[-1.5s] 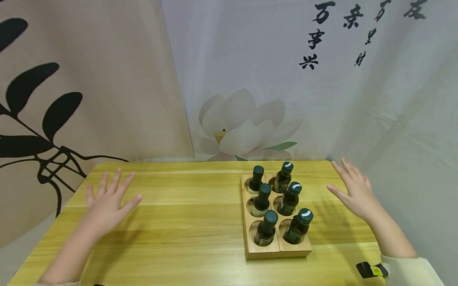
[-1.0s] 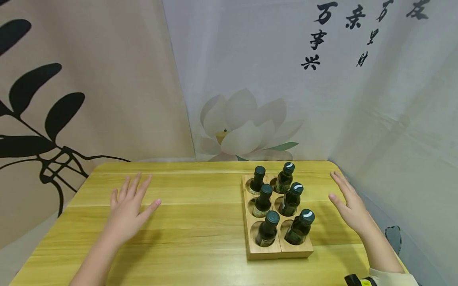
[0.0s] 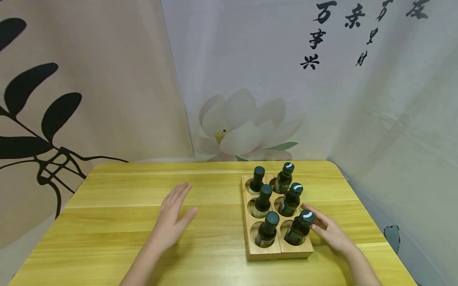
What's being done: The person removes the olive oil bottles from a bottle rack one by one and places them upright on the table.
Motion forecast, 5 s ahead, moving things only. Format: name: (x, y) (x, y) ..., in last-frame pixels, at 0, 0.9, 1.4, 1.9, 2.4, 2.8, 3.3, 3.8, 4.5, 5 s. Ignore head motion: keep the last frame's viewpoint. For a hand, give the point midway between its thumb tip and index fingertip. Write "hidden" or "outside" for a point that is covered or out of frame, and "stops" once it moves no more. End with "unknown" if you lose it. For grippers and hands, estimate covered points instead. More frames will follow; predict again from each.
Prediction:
dark olive oil bottle with plain green cap: (268, 230) (268, 230) (268, 230) (268, 230) (267, 230) (268, 230) (268, 228) (268, 223) (249, 198) (237, 176)
left hand: (190, 196) (234, 207) (254, 212) (267, 216) (269, 219) (270, 220) (269, 217) (268, 208) (248, 183) (234, 161)
right hand: (302, 214) (298, 220) stops

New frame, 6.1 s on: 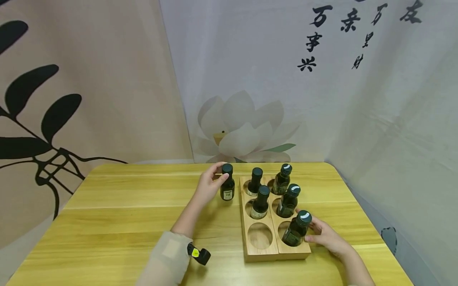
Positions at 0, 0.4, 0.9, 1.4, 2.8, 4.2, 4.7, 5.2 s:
dark olive oil bottle with cream label: (260, 203) (260, 203) (260, 203) (260, 203) (260, 203) (255, 195) (241, 193) (224, 184)
left hand: (224, 169) (222, 173) (224, 171) (229, 170) (260, 193) (255, 182) (240, 179) (222, 170)

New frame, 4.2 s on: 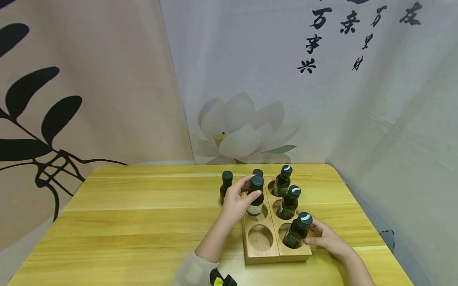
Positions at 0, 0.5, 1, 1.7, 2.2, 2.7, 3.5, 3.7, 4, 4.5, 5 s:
dark olive oil bottle with cream label: (255, 196) (241, 194) (224, 186) (208, 172) (206, 179) (207, 186) (207, 191) stops
left hand: (255, 183) (240, 181) (222, 171) (205, 159) (203, 165) (203, 173) (203, 179) (203, 174) (204, 167) (231, 168) (253, 175)

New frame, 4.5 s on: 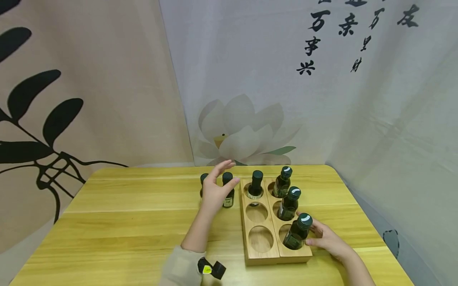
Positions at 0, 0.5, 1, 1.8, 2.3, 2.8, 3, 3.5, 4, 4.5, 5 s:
dark olive oil bottle with cream label: (255, 187) (255, 187) (256, 187) (257, 187) (257, 185) (258, 181) (258, 179) (247, 172) (224, 166) (198, 162) (182, 164)
left hand: (231, 169) (253, 176) (254, 175) (254, 174) (256, 173) (259, 166) (259, 164) (247, 156) (220, 148) (195, 143) (178, 145)

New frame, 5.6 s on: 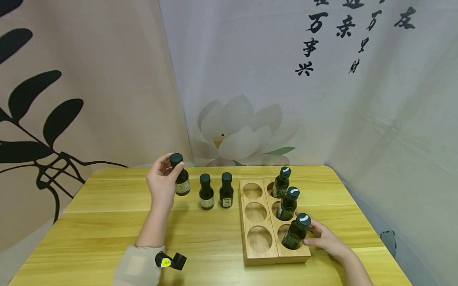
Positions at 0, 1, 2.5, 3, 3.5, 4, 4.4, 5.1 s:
dark olive oil bottle with cream label: (180, 176) (183, 190) stops
left hand: (174, 158) (177, 174) (181, 167) (212, 174) (246, 186) (276, 203) (287, 213) (299, 218)

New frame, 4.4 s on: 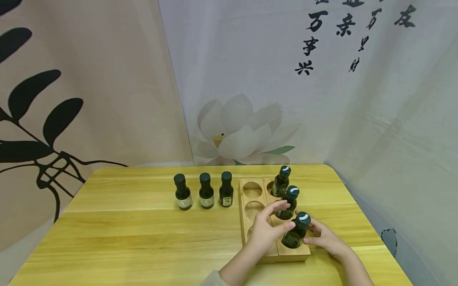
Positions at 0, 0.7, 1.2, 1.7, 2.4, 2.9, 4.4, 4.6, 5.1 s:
green olive oil bottle with white-marked cap: (296, 230) (297, 230) (297, 230) (295, 228) (291, 217) (275, 201) (231, 202) (229, 205) (228, 210)
left hand: (287, 212) (299, 217) (300, 219) (297, 215) (293, 203) (274, 188) (227, 188) (227, 192) (226, 197)

